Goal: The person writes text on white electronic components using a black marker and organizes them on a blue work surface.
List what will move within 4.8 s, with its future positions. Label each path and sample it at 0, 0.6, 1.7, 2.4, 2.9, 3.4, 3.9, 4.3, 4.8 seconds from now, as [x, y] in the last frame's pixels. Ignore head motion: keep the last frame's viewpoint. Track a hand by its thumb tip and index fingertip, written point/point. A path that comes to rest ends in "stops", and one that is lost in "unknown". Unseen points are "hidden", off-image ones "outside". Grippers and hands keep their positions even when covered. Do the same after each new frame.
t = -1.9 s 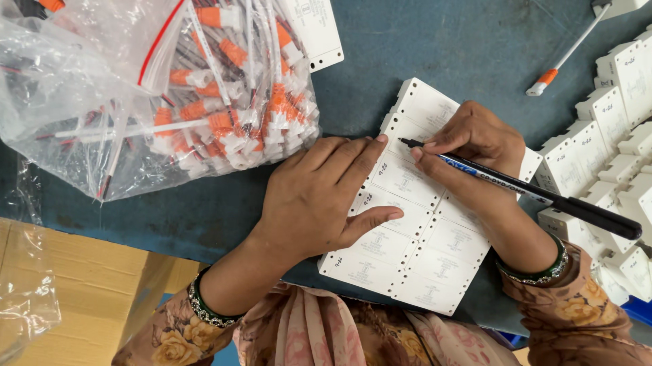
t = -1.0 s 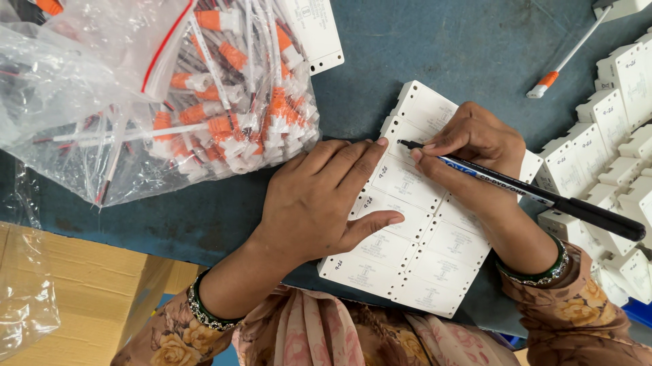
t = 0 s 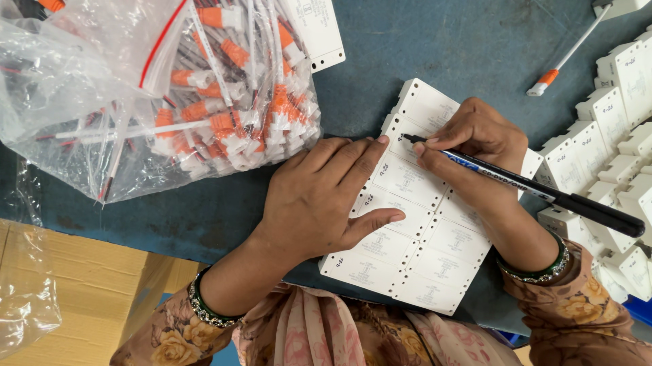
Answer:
black marker: [525, 184] [528, 181] [553, 143] [544, 142] [549, 142] [548, 141] [548, 143] stops
left hand: [403, 216]/[379, 138] [401, 216]/[378, 138] [420, 184]/[396, 103] stops
right hand: [419, 148]/[434, 148] [420, 145]/[436, 145] [435, 115]/[454, 118] [430, 112]/[448, 113] [433, 112]/[451, 116] [435, 108]/[451, 110] stops

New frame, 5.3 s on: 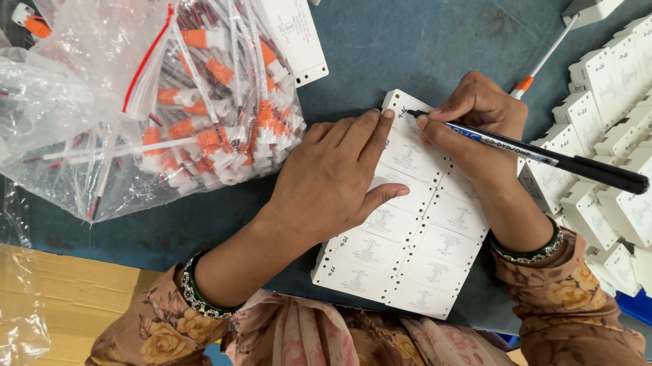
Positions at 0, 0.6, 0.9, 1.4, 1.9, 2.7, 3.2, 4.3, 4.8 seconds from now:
black marker: [529, 149] [543, 153] [583, 205] [571, 285] [560, 270] [547, 258] [538, 246] [542, 241] [558, 240]
row of white electronic components: [389, 198] [389, 198] [389, 198] [389, 198] [380, 176] [370, 181] [371, 185] [337, 129] [337, 129]
left hand: [406, 193]/[384, 116] [409, 199]/[389, 120] [414, 201]/[397, 126] [458, 212]/[455, 133] [479, 182]/[490, 92] [463, 193]/[465, 111] [461, 192]/[463, 119] [383, 264]/[409, 211] unknown
right hand: [421, 118]/[437, 121] [447, 110]/[465, 116] [475, 151]/[500, 151] [567, 251]/[515, 215] [555, 219]/[517, 209] [536, 204]/[511, 206] [531, 199]/[505, 203] [538, 207]/[514, 203] [567, 210]/[536, 202]

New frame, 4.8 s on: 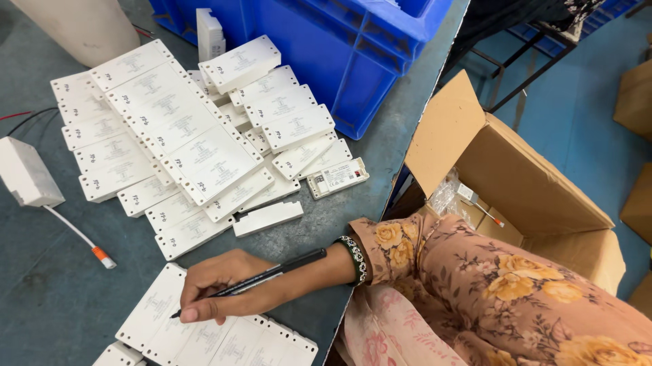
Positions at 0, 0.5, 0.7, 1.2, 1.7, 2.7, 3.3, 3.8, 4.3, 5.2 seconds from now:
black marker: [251, 284] [238, 290] [266, 274] [193, 308] [187, 313] outside outside outside hidden hidden
row of white electronic components: [120, 358] [120, 358] [120, 358] [120, 358] [120, 358] [120, 358] outside outside outside [141, 196]
row of white electronic components: [216, 339] [209, 356] [210, 333] [223, 352] [217, 346] outside stops
right hand: [193, 318]/[198, 320] [196, 305]/[176, 314] [188, 290]/[174, 296] [160, 334]/[130, 311] [153, 344]/[136, 321] outside outside outside unknown

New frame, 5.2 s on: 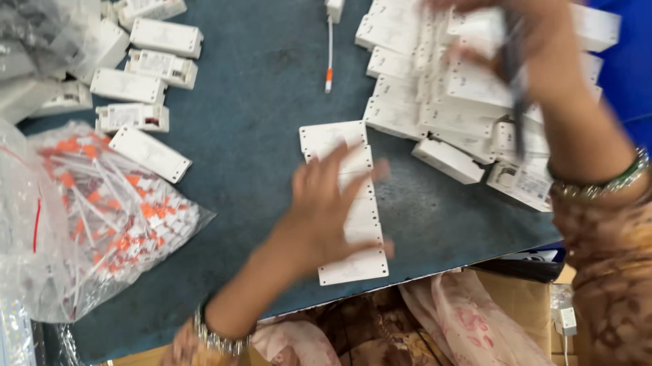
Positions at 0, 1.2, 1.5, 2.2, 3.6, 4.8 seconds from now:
black marker: hidden [377, 248] [388, 272] [392, 285] [389, 281] [388, 278]
left hand: [393, 254]/[386, 166] [308, 292]/[296, 282] [308, 290]/[294, 285] stops

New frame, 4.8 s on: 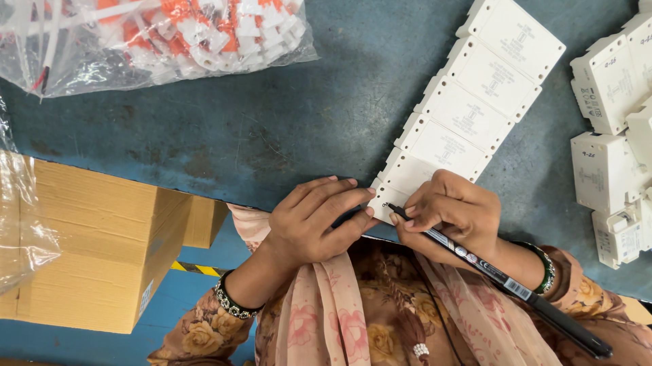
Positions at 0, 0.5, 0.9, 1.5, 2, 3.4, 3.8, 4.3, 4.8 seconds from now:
black marker: [501, 278] [502, 276] [506, 279] [503, 276] [544, 258] [512, 258] [513, 257] stops
left hand: [375, 218]/[366, 212] [380, 218]/[365, 212] [379, 216]/[365, 212] [379, 217]/[363, 212] [390, 236]/[376, 203] [390, 230]/[378, 189] stops
right hand: [397, 220]/[418, 226] [399, 217]/[419, 222] [401, 216]/[422, 222] [400, 215]/[420, 218] [423, 198]/[447, 208] [407, 201]/[430, 207] [407, 202]/[430, 206] [408, 198]/[430, 203] [411, 197]/[433, 204]

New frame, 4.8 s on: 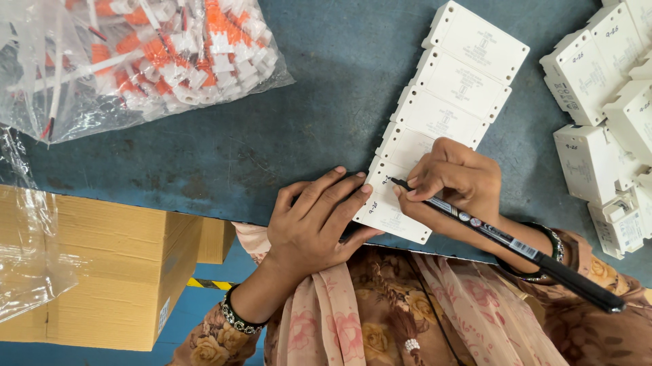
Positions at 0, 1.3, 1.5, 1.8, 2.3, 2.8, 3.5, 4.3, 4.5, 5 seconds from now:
black marker: [507, 241] [511, 213] [510, 214] [510, 213] [512, 212] [512, 211] [520, 211] [523, 209] [521, 207] [529, 177]
left hand: [381, 226]/[365, 188] [399, 240]/[372, 158] [398, 239]/[371, 159] [397, 238]/[373, 158] [398, 238]/[371, 158] [398, 238]/[372, 160] [399, 238]/[373, 159] [400, 237]/[374, 159] [400, 236]/[375, 157] [416, 204]/[390, 115]
right hand: [400, 191]/[421, 196] [401, 170]/[423, 175] [401, 169]/[425, 174] [400, 168]/[424, 173] [401, 167]/[424, 172] [403, 168]/[426, 171] [403, 163]/[427, 170] [407, 161]/[428, 165] [411, 160]/[433, 164] [415, 135]/[441, 139]

